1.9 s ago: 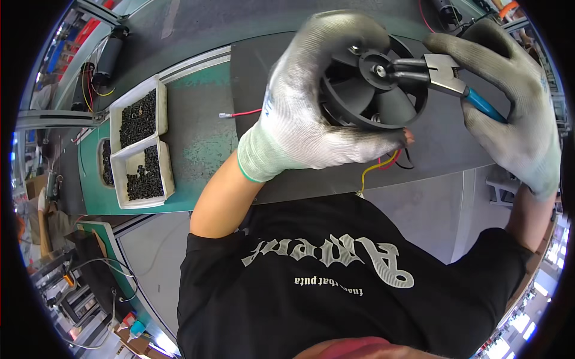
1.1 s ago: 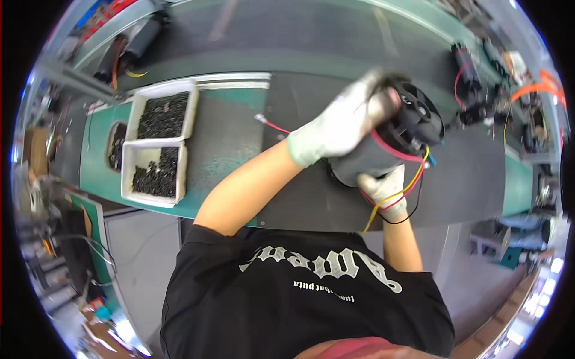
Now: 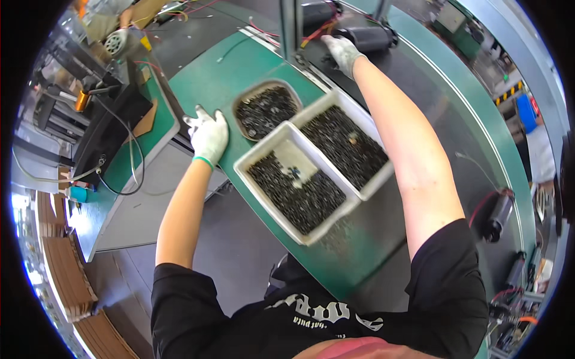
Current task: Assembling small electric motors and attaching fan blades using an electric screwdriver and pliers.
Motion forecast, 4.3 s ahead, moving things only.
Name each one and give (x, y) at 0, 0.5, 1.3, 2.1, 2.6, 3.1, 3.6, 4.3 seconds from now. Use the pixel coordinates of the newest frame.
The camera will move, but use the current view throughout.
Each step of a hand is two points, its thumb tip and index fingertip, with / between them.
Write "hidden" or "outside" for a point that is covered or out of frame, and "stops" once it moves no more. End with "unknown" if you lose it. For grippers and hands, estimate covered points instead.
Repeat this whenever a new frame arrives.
grey electric motor with black fan and wires: (367, 39) (386, 45) (445, 269) (446, 273) (446, 273) (446, 273) (427, 285) (425, 282)
black power screwdriver: (503, 316) (503, 316) (503, 316) (499, 296) (472, 342) (455, 347) (454, 325) (451, 319)
left hand: (213, 119)/(204, 110) (215, 121)/(204, 112) (346, 118)/(346, 108) (339, 115)/(339, 91) (434, 312)/(439, 305) (426, 323)/(415, 326) (408, 292)/(410, 294) (404, 294)/(411, 298)
right hand: (322, 36)/(322, 42) (382, 42)/(383, 50) (416, 294)/(409, 299) (495, 293)/(503, 282) (484, 328)/(496, 314) (492, 324)/(499, 321) (487, 315)/(492, 311) (470, 319)/(479, 306)

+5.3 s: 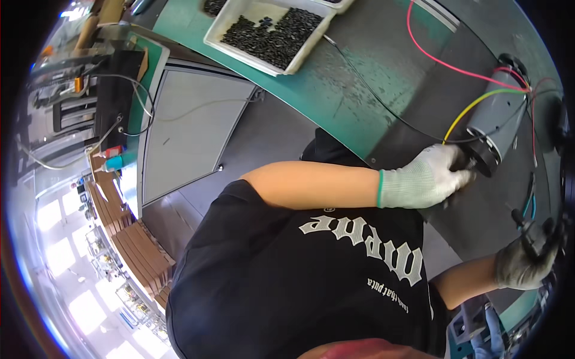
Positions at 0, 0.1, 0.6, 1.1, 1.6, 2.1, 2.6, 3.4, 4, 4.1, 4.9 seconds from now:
grey electric motor with black fan and wires: (496, 117) (496, 118) (496, 118) (496, 118) (496, 118) (486, 141) (489, 144) (497, 115) stops
black power screwdriver: (537, 242) (535, 242) (527, 248) (531, 264) (519, 237) (527, 202) (516, 183) hidden hidden hidden hidden
left hand: (465, 176)/(459, 171) (452, 186)/(451, 168) (265, 11)/(261, 6) (478, 199)/(475, 202) (475, 197)/(467, 203) (470, 172)/(464, 181) (474, 180)/(465, 186) (464, 185)/(457, 172) outside outside outside

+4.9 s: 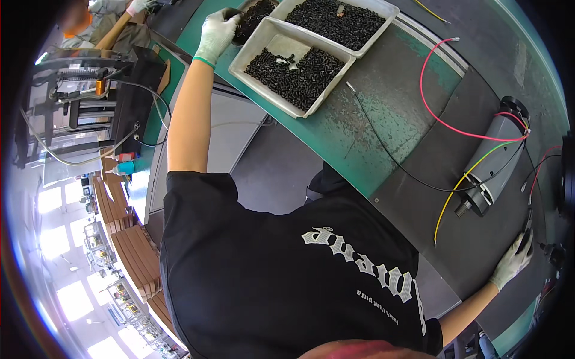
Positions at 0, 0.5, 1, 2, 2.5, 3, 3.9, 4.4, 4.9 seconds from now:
grey electric motor with black fan and wires: (494, 157) (494, 157) (494, 157) (494, 157) (497, 184) (534, 268) (521, 163) (559, 156) (559, 156)
blue-handled pliers: (526, 232) (521, 264) (524, 272) (529, 232) (543, 230) (536, 280) (530, 223) stops
left hand: (240, 17)/(240, 15) (410, 77)/(428, 83) (517, 209)/(514, 197) (513, 190)/(506, 188) (543, 161)/(522, 113) (497, 298)/(548, 243) (472, 243)/(487, 183) (187, 70)/(178, 71) (219, 56)/(215, 54)
right hand: (521, 238)/(532, 233) (510, 248)/(538, 228) (516, 247)/(547, 212) (526, 226)/(541, 196) (533, 225)/(538, 197) unknown

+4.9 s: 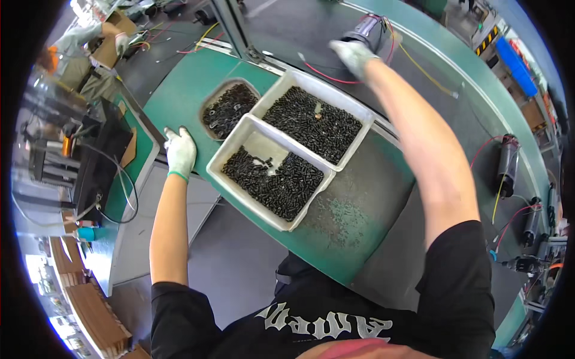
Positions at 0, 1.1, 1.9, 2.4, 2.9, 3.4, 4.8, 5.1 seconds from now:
grey electric motor with black fan and wires: (364, 36) (439, 219) (439, 219) (439, 219) (439, 219) (439, 219) (421, 237) (423, 235)
black power screwdriver: (526, 265) (526, 265) (491, 296) (501, 290) (494, 284) (471, 289) (459, 273) (457, 274)
left hand: (182, 135)/(178, 131) (294, 100)/(300, 82) (294, 80)/(292, 74) (426, 242)/(431, 244) (444, 250)/(439, 250) (418, 258)/(420, 266) (411, 260)/(407, 253) (413, 262)/(408, 256)
right hand: (328, 44)/(338, 47) (515, 288)/(518, 284) (482, 302)/(498, 273) (509, 302)/(516, 271) (503, 294)/(508, 268) (488, 291)/(492, 269) (489, 274)/(488, 253) (487, 270)/(484, 249)

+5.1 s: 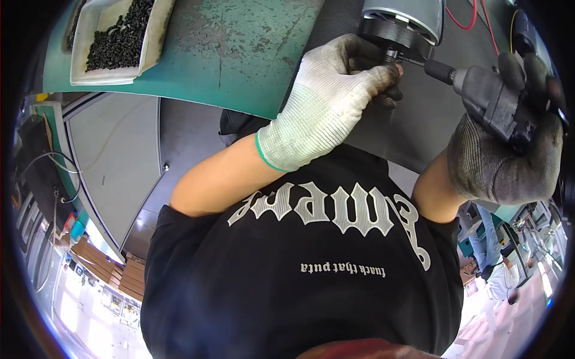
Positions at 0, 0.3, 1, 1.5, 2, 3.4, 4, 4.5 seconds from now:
grey electric motor with black fan and wires: (402, 22) (401, 13) outside outside outside (401, 20) outside outside
black power screwdriver: (494, 101) (501, 103) (511, 148) (514, 151) (538, 205) (552, 154) (519, 116) (545, 151)
left hand: (396, 70)/(385, 63) (397, 65)/(388, 61) (115, 18)/(104, 18) (128, 1)/(115, 7) (375, 93)/(375, 73) (377, 53)/(398, 69) (385, 45)/(394, 77) (398, 82)/(381, 77)
right hand: (544, 120)/(534, 72) (549, 99)/(533, 50) (528, 151)/(528, 128) (525, 147)/(526, 125) unknown

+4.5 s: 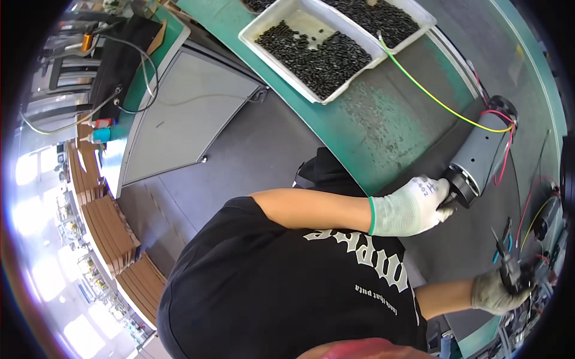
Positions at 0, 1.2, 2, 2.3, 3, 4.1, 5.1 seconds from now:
grey electric motor with black fan and wires: (481, 151) (492, 162) (492, 162) (492, 162) (492, 162) (508, 249) (481, 234)
blue-handled pliers: (506, 241) (508, 241) (510, 245) (501, 238) (502, 233) (524, 286) (542, 249)
black power screwdriver: (517, 274) (527, 287) stops
left hand: (446, 211)/(437, 204) outside (458, 141)/(454, 132) (504, 196)/(495, 205) (494, 239)/(499, 228) (482, 297)/(542, 254) (460, 291)/(524, 260)
right hand: (525, 291)/(533, 276) (499, 246)/(511, 238) (497, 238)/(521, 222) (491, 241)/(517, 218) (499, 237)/(518, 214) (513, 302)/(540, 257) (451, 246)/(496, 234)

